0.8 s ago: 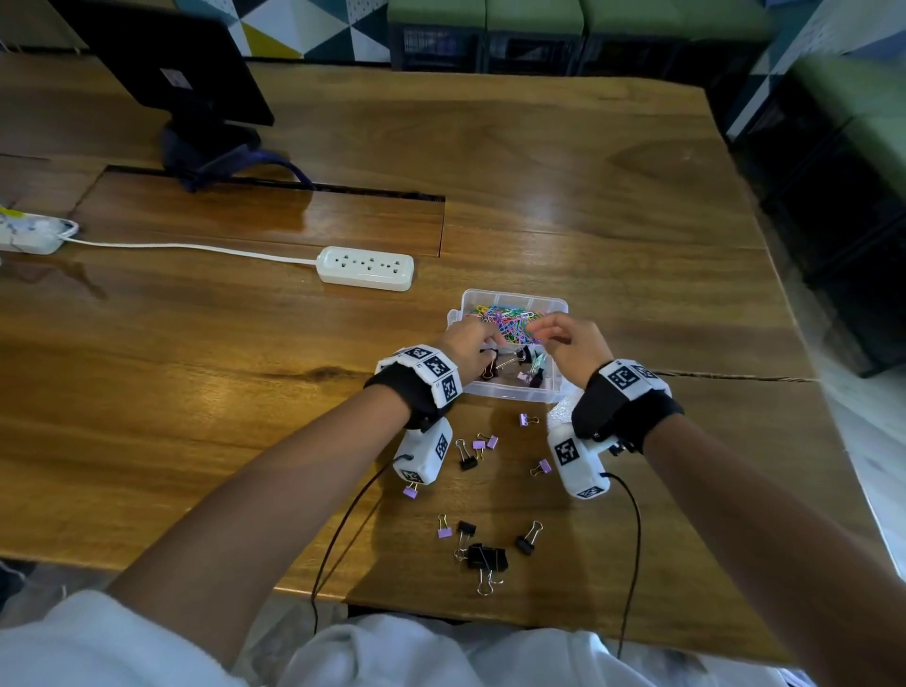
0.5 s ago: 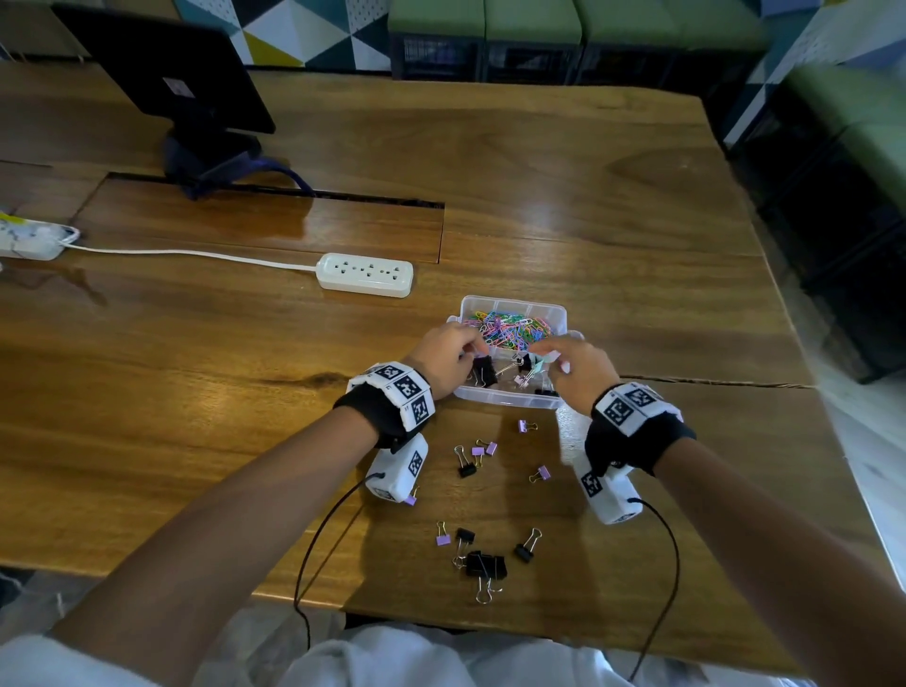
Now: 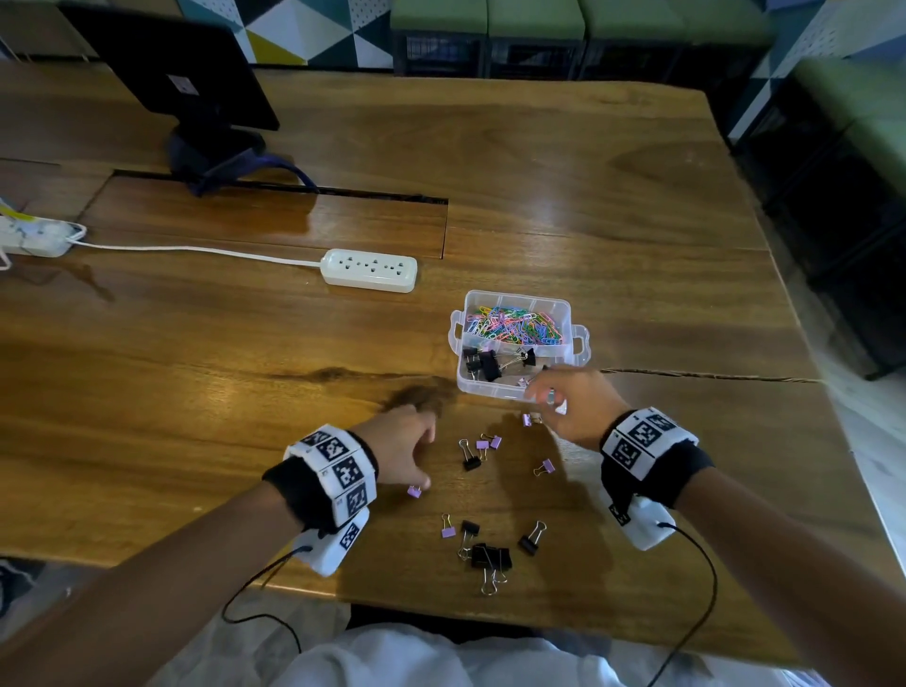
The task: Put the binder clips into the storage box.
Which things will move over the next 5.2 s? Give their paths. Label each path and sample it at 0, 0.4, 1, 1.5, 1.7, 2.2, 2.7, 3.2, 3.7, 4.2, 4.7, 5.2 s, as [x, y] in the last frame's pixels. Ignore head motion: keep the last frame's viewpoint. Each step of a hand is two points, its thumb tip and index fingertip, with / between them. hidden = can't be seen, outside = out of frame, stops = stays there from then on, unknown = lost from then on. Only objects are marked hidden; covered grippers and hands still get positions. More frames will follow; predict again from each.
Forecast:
small purple binder clip: [415, 492] [415, 492] [415, 492] [415, 492] [415, 492] [415, 492] [415, 492] [415, 492] [415, 492] [436, 483] [457, 475] hidden
small purple binder clip: [447, 531] [447, 531] [451, 478] [454, 440] hidden hidden hidden hidden hidden hidden hidden hidden
small purple binder clip: [481, 445] [481, 445] [481, 445] [481, 445] [481, 445] [490, 449] [510, 487] stops
small purple binder clip: [495, 442] [495, 442] [495, 442] [495, 442] [495, 442] [500, 444] [528, 468] [528, 468] [528, 468] [527, 468] [519, 469] [520, 478]
small purple binder clip: [548, 466] [547, 477] [530, 510] hidden hidden hidden hidden hidden hidden hidden hidden hidden
small black binder clip: [470, 528] [470, 528] [470, 513] [453, 453] hidden hidden hidden hidden hidden hidden hidden hidden
medium black binder clip: [529, 544] [529, 544] [534, 521] [547, 427] [535, 433] [531, 436] hidden hidden hidden hidden hidden hidden
large black binder clip: [490, 557] [490, 557] [490, 557] [490, 557] [490, 557] [490, 557] [490, 557] [490, 557] [490, 557] [492, 542] [460, 496] [459, 491]
left hand: [434, 480]/[434, 442] [450, 570]/[467, 480] [478, 526]/[482, 503] [462, 463]/[456, 414] [480, 464]/[472, 407] [488, 466]/[492, 438] [480, 453]/[487, 449] [501, 362]/[504, 356] [487, 391]/[495, 386] [510, 573]/[494, 519] [469, 509]/[467, 444] [470, 507]/[462, 481]
right hand: [541, 397]/[524, 396] [531, 515]/[512, 472] [513, 538]/[504, 516] [535, 430]/[530, 420] [523, 448]/[516, 401] [524, 448]/[519, 439] [534, 445]/[534, 438] [532, 369]/[535, 363] [553, 361]/[547, 361] [514, 497]/[504, 455] [512, 480]/[503, 473] [511, 493]/[508, 473]

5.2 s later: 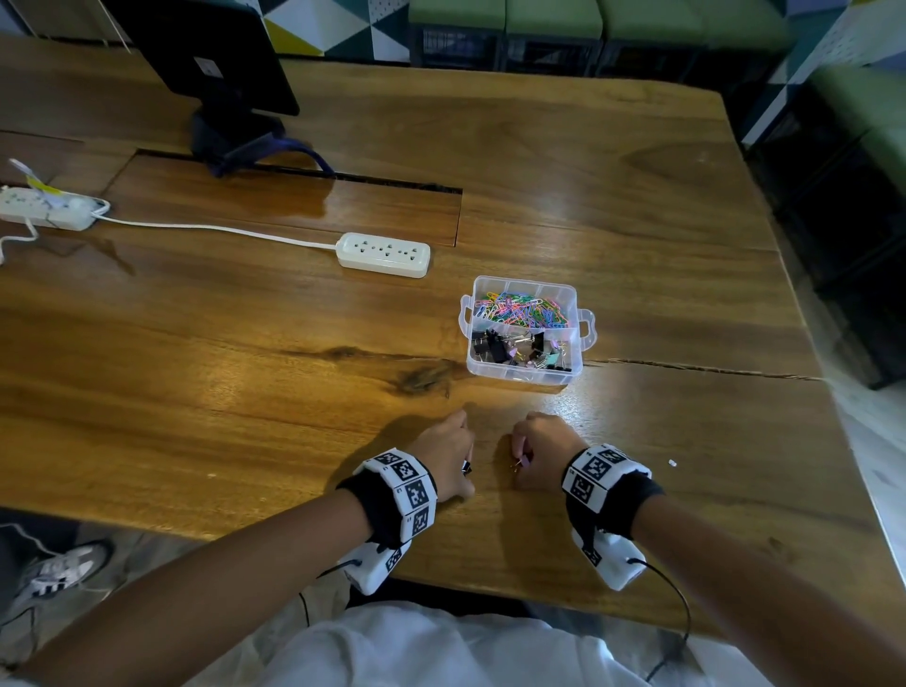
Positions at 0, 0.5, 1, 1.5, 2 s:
small purple binder clip: [525, 458] [530, 440] [561, 339] hidden hidden
large black binder clip: [466, 467] [479, 429] [493, 389] [507, 347] [505, 355]
left hand: [475, 485]/[467, 459] [476, 467]/[471, 450] [488, 438]/[476, 427] [514, 320]/[510, 322] [500, 349]/[521, 339]
right hand: [515, 473]/[512, 454] [528, 451]/[522, 442] [565, 344]/[555, 339] [559, 372]/[548, 367] [559, 371]/[542, 364]

